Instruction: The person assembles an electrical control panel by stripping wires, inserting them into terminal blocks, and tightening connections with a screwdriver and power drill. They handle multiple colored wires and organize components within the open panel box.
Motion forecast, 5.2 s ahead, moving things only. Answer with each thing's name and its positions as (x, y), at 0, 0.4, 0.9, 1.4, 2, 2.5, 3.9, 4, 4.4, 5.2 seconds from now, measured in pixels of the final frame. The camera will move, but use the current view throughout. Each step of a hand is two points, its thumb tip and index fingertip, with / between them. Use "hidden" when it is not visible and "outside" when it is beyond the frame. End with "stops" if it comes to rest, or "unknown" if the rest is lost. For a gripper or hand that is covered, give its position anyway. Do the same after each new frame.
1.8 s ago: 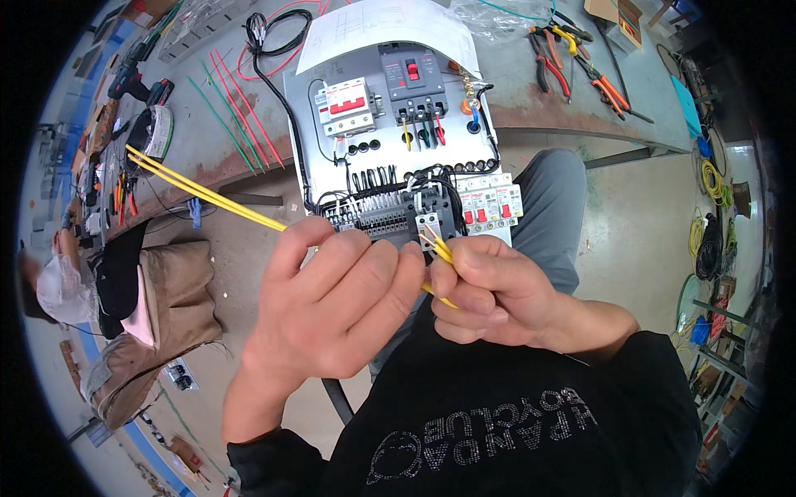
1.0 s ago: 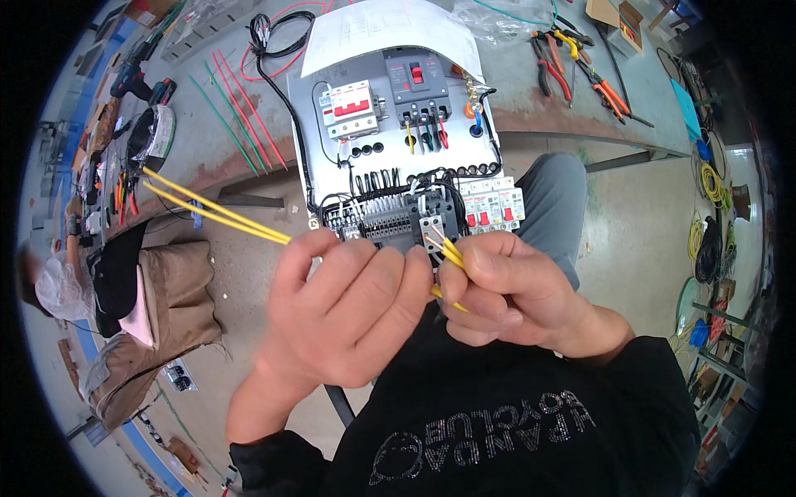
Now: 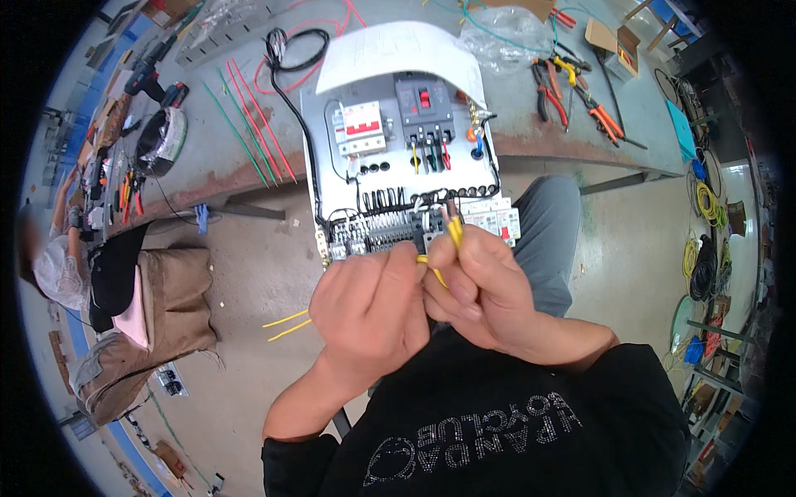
pair of yellow wires: (423, 260) (418, 251) (428, 275) (427, 248) (356, 89) (367, 67) (309, 104) (313, 105) (315, 109) (351, 155)
left hand: (410, 271)/(408, 245) (404, 258)/(400, 236) (407, 269)/(414, 249) (405, 249)/(405, 224) (346, 172)/(342, 158) (369, 149)/(362, 142) (348, 157)/(345, 150) (350, 157)/(346, 152) (351, 165)/(351, 151) (314, 180)/(311, 177)
right hand: (474, 236)/(431, 261) (483, 225)/(435, 228) (481, 268)/(456, 311) (491, 274)/(470, 294) (445, 3)/(421, 88) outside/(394, 16) outside/(244, 62) (281, 27)/(262, 86) (245, 59)/(256, 109) (347, 160)/(359, 179)

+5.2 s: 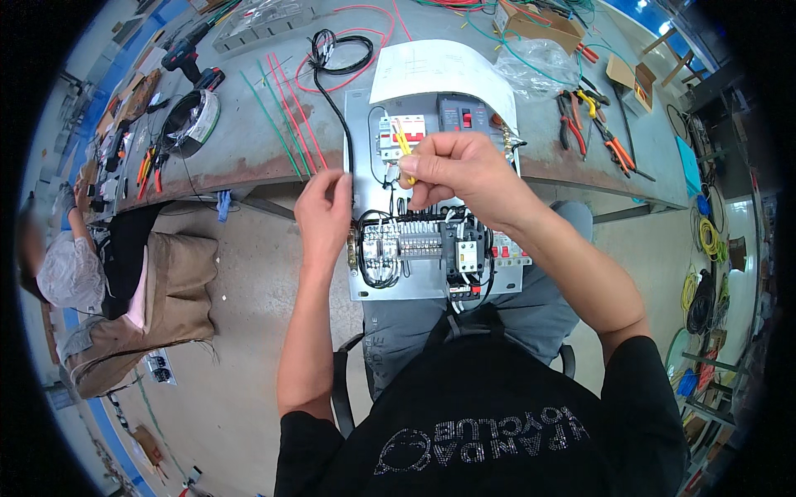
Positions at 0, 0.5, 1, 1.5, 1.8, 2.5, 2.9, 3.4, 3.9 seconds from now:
pair of yellow wires: (407, 155) (401, 175) (399, 182) (406, 183) (402, 180) (407, 190) (422, 186) (424, 190) hidden
left hand: (351, 179)/(347, 176) (357, 209)/(347, 203) (387, 186)/(387, 181) (395, 172)/(392, 170) (395, 179)/(394, 180) (408, 174)/(409, 181) (421, 189)/(419, 197) stops
right hand: (404, 159)/(410, 179) (401, 189)/(413, 198) (397, 191)/(414, 201) (403, 193)/(415, 201) (398, 191)/(412, 200) (405, 198)/(424, 199) (271, 86)/(273, 71) (199, 56)/(190, 37) (205, 55)/(188, 33)

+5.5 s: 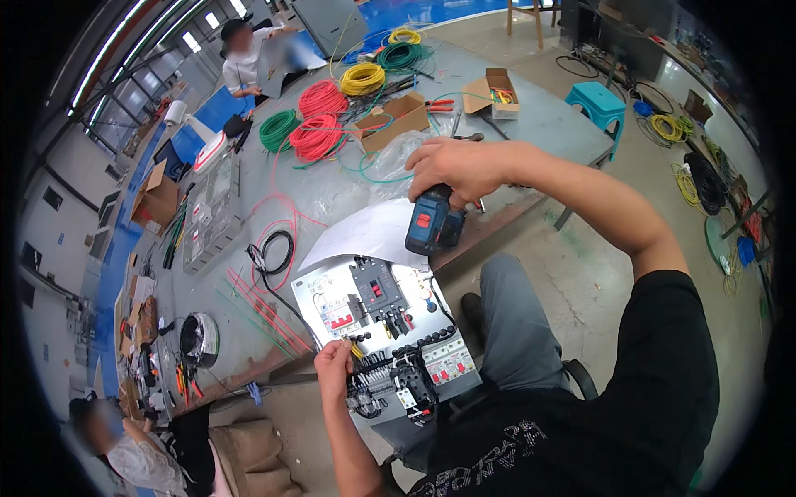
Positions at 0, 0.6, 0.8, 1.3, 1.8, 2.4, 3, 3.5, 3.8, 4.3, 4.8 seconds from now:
pair of yellow wires: (356, 350) (361, 353) (361, 351) (360, 345) (361, 343) (360, 335) (361, 332) (358, 332) (358, 333) (362, 342) (357, 344)
cordless power drill: (434, 217) (426, 191) (426, 190) (423, 194) (425, 188) (360, 200) (319, 322) (315, 318) (298, 324) (292, 331) (291, 332)
left hand: (347, 342)/(351, 347) (353, 345)/(357, 351) (355, 340)/(357, 344) (359, 340)/(365, 344) (358, 340)/(366, 342) (363, 337)/(367, 340) (363, 336)/(368, 337) (360, 338)/(365, 341) (360, 338)/(363, 340) stops
right hand: (457, 202)/(416, 198) (445, 174)/(404, 155) (447, 173)/(408, 143) (433, 206)/(420, 138) (421, 196)/(445, 139) (372, 196)/(365, 183) (346, 336)/(335, 309) (344, 334)/(338, 308) (326, 334)/(320, 310) (326, 338)/(324, 320) (324, 338)/(319, 320)

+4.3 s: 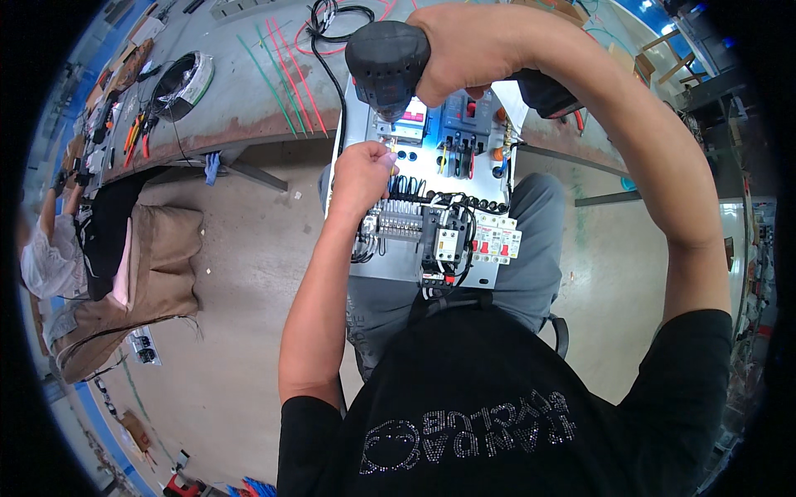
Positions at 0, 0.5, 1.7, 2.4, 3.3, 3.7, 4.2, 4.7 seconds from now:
cordless power drill: (400, 65) (398, 64) (395, 63) (388, 64) (391, 64) (392, 64) (385, 77) (386, 78)
left hand: (393, 156)/(393, 162) (386, 155)/(385, 161) (387, 149)/(381, 163) (388, 153)/(381, 165) (389, 148)/(381, 151) (388, 155)/(381, 155) (388, 155)/(380, 152) (394, 164)/(380, 167)
right hand: (437, 106)/(432, 89) (437, 104)/(428, 84) (442, 100)/(449, 88) (439, 103)/(445, 89) (439, 105)/(442, 91) (446, 106)/(445, 89) (433, 109)/(426, 88) (436, 110)/(421, 89)

